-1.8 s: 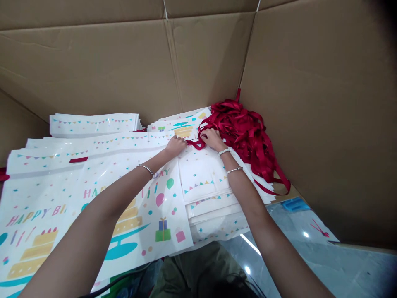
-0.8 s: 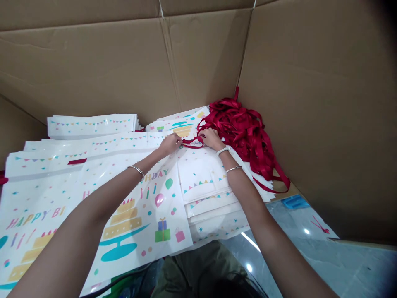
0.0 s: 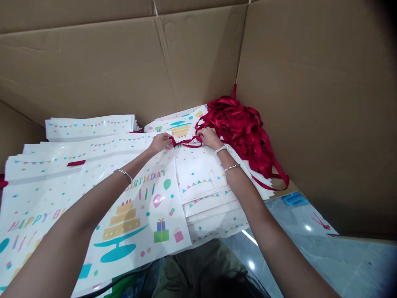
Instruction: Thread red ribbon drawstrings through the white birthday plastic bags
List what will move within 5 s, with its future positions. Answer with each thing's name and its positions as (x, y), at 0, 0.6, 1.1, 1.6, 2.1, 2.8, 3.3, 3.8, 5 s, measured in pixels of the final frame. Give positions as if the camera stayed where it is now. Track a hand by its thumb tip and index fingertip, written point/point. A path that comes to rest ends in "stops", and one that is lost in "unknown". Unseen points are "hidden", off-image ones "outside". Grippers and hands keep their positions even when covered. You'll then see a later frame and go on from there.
red ribbon drawstring: (187, 143) (187, 143) (186, 144) (186, 143) (187, 144) (185, 145) (182, 146) (182, 145) (178, 144)
left hand: (172, 142)/(173, 140) (172, 139)/(170, 140) (174, 147)/(172, 145) (172, 151)/(169, 150) (170, 151)/(169, 152) (170, 154)/(171, 155) stops
right hand: (203, 136)/(197, 138) (203, 135)/(197, 138) (203, 136)/(197, 138) (211, 130)/(207, 131) (228, 126)/(230, 129) (210, 132)/(216, 137) (205, 140)/(207, 142) (200, 143)/(199, 145) (186, 145)/(183, 142)

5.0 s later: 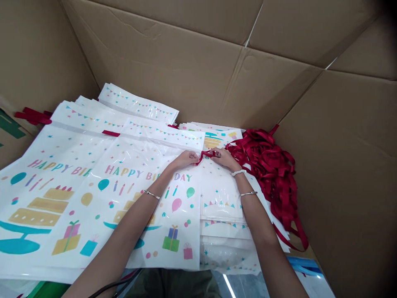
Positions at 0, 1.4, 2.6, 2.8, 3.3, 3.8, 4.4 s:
red ribbon drawstring: (207, 154) (203, 155) (199, 160) stops
right hand: (212, 158)/(210, 154) (213, 157)/(214, 158) (201, 158)/(199, 154) (202, 157)/(199, 154) (207, 156)/(204, 152) (207, 153)/(206, 154) (200, 161)/(201, 166)

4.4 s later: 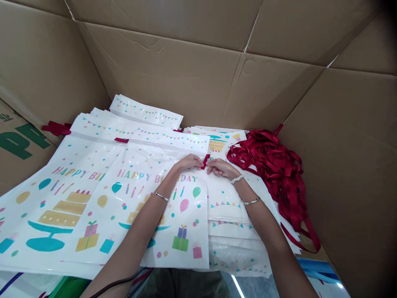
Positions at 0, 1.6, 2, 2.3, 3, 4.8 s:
left hand: (204, 166)/(203, 167) (122, 134)/(119, 140) (120, 137)/(119, 138) (122, 139)/(125, 136) (124, 138)/(126, 139) unknown

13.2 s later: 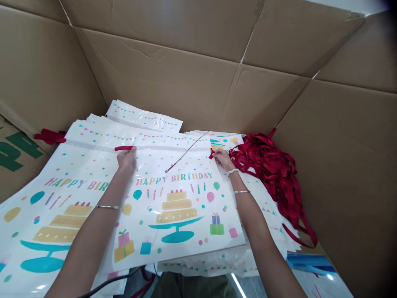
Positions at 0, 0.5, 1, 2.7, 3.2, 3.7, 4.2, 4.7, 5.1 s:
red ribbon drawstring: (212, 153) (212, 157) (214, 158) (216, 159) (216, 159) (217, 159) (217, 159) stops

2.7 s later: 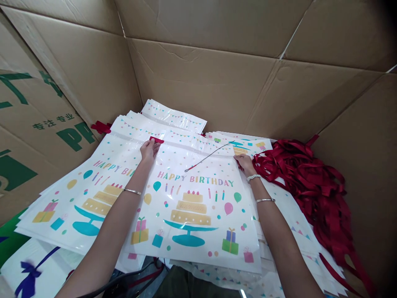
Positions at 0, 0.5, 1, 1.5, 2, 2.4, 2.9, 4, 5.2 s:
left hand: (154, 138)/(153, 142) (154, 138)/(154, 142) (153, 139)/(151, 143) (152, 140)/(151, 142) (155, 140)/(157, 146) (154, 142)/(158, 146) (158, 146)/(159, 144) (158, 148)/(160, 147) (167, 148)/(163, 149)

